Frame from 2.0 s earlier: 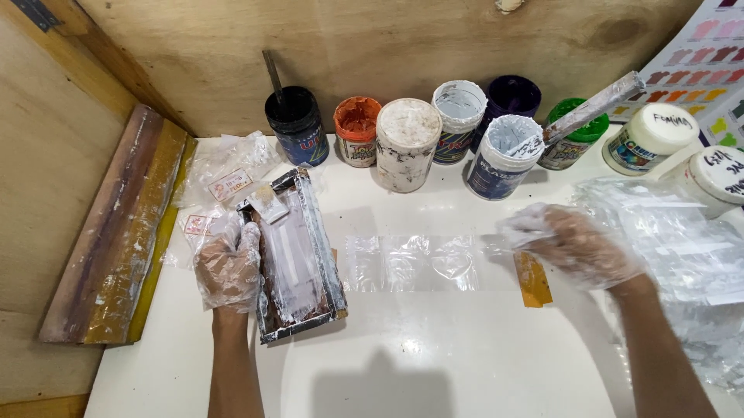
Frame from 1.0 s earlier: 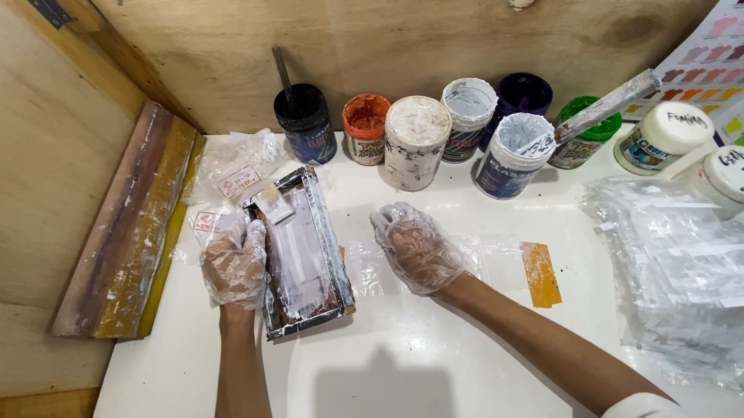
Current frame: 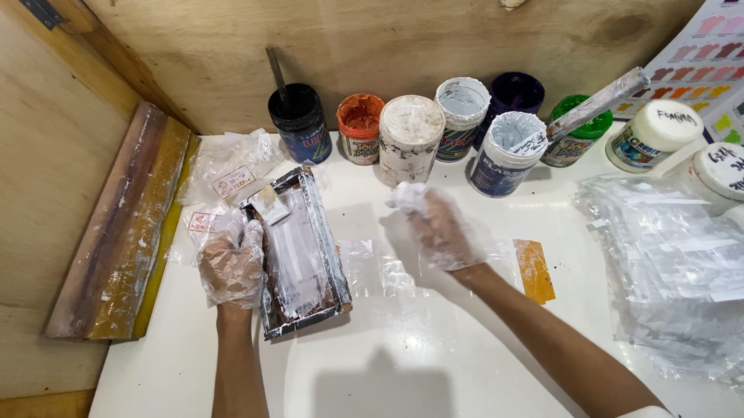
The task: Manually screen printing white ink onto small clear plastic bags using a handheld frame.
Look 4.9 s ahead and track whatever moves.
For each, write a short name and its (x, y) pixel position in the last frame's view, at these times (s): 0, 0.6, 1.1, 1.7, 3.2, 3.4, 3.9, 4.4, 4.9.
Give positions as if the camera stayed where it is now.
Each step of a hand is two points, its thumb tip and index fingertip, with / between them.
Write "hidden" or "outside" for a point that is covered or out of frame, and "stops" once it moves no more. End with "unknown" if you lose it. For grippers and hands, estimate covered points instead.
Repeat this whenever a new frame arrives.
small screen printing frame: (296, 253) (391, 270) (400, 276) (313, 246) (381, 270) stops
small square squeegee: (270, 206) (385, 212) (393, 221) (426, 186) (418, 219) (400, 228) (375, 232) (374, 233) (380, 232)
left hand: (259, 221)/(247, 217) (313, 228)/(319, 218) (334, 230)/(335, 224) (275, 213)/(269, 213) (354, 217)/(343, 233) (355, 222)/(341, 242) (358, 247)/(350, 209) (353, 237)/(345, 207) (352, 224)/(329, 198)
right hand: (398, 202)/(390, 191) (405, 194)/(413, 200) (415, 206)/(417, 202) (435, 172)/(436, 171) (433, 204)/(427, 212) (412, 216)/(409, 226) (377, 249)/(378, 256) (379, 244)/(383, 242) (381, 248)/(388, 239)

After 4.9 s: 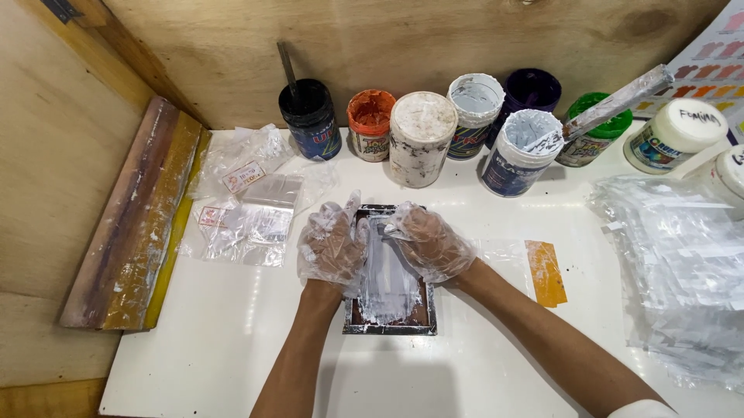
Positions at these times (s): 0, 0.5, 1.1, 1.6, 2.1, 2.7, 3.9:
small square squeegee: (389, 229) (393, 216) (397, 215) (383, 240) (390, 277) (388, 227) (390, 227)
left hand: (362, 222)/(339, 195) (369, 232)/(353, 233) (358, 236)/(352, 241) (359, 240)/(358, 247) (368, 225)/(357, 203) (372, 236)/(359, 229) (363, 242)/(357, 225)
right hand: (390, 245)/(397, 236) (391, 219)/(399, 214) (394, 213)/(404, 206) (390, 238)/(396, 247) (391, 280)/(391, 285) (402, 234)/(402, 231) (404, 246)/(401, 237)

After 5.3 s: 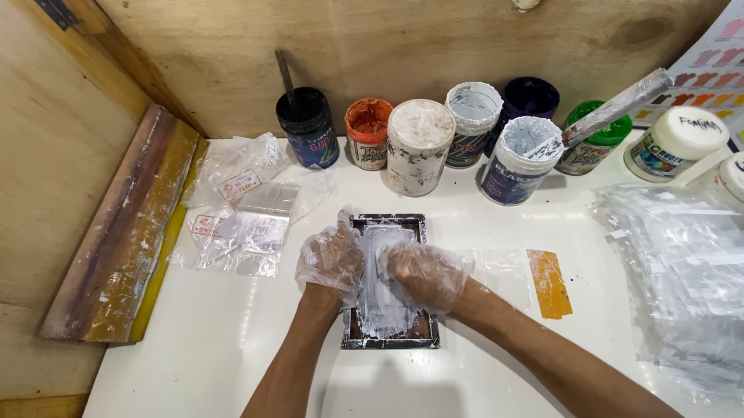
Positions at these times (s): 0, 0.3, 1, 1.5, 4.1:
small square squeegee: (384, 262) (385, 303) (380, 237) (380, 246) (386, 311)
left hand: (357, 257)/(352, 237) (356, 253)/(343, 210) (367, 250)/(352, 235) (361, 240)/(346, 221) (355, 246)/(342, 210)
right hand: (394, 279)/(400, 286) (422, 293)/(406, 284) (392, 256)/(381, 249) (398, 264)/(392, 258) (416, 304)/(411, 304)

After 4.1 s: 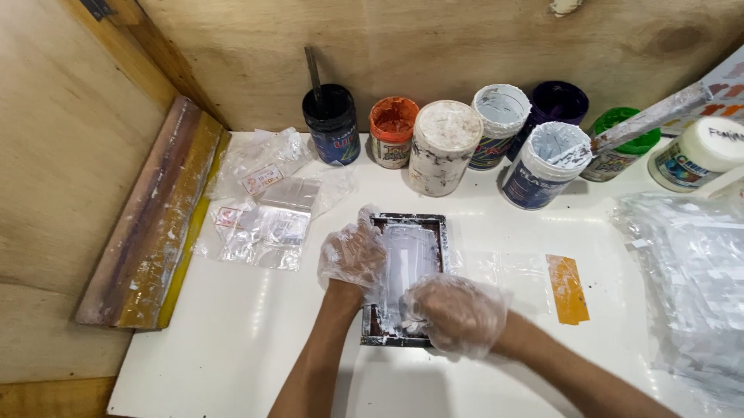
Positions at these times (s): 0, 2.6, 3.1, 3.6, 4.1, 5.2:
small screen printing frame: (407, 279) (409, 282) (408, 282) (410, 281) (407, 283) (304, 252)
small square squeegee: (408, 311) (418, 224) stops
left hand: (376, 245)/(363, 209) (342, 222)/(341, 209) (371, 258)/(353, 223) (385, 232)/(363, 232) (358, 265)/(363, 248) (253, 257)/(250, 256)
right hand: (436, 304)/(431, 304) (447, 233)/(453, 242) (452, 249)/(454, 254) (439, 242)/(456, 253) (457, 228)/(461, 246) (438, 236)/(439, 236)

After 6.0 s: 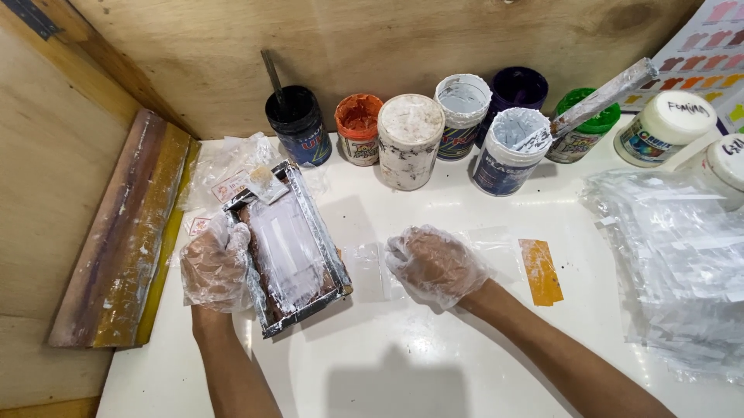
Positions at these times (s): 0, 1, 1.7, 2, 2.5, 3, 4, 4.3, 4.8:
small screen printing frame: (288, 250) (318, 252) (376, 267) (427, 273) (433, 268) (433, 275) stops
small square squeegee: (267, 185) (267, 185) (267, 185) (267, 185) (267, 185) (267, 185) (441, 220) (434, 219) (420, 213)
left hand: (190, 281)/(210, 283) (239, 236)/(226, 234) (301, 230)/(292, 221) (354, 239)/(348, 229) (372, 238)/(368, 227) (382, 251)/(381, 239) (394, 267)/(387, 258) stops
right hand: (398, 274)/(391, 260) (482, 256)/(484, 231) (463, 219)/(462, 209) (456, 225)/(458, 210) (464, 218)/(477, 223) (466, 228)/(475, 236) (436, 219)/(439, 202) (443, 220)/(442, 203) (445, 209)/(442, 203)

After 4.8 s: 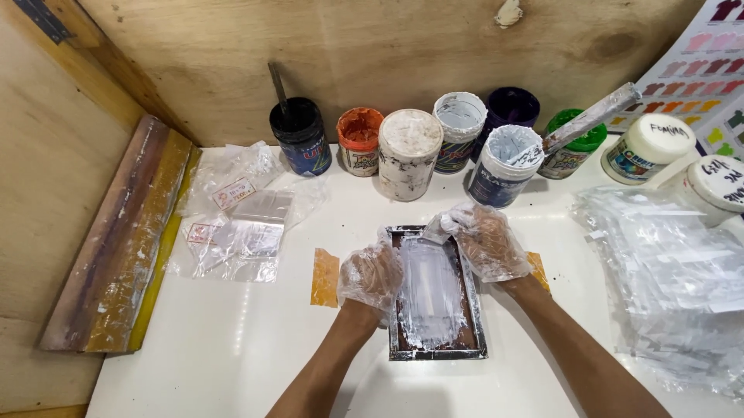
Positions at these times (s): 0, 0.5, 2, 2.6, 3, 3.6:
small square squeegee: (436, 230) (436, 236) (425, 270) (419, 251) (415, 259) (424, 283)
right hand: (446, 225)/(443, 219) (434, 231)/(436, 214) (430, 280)/(431, 289) (433, 257)/(434, 258) (432, 269)/(424, 281) (454, 311)/(430, 301)

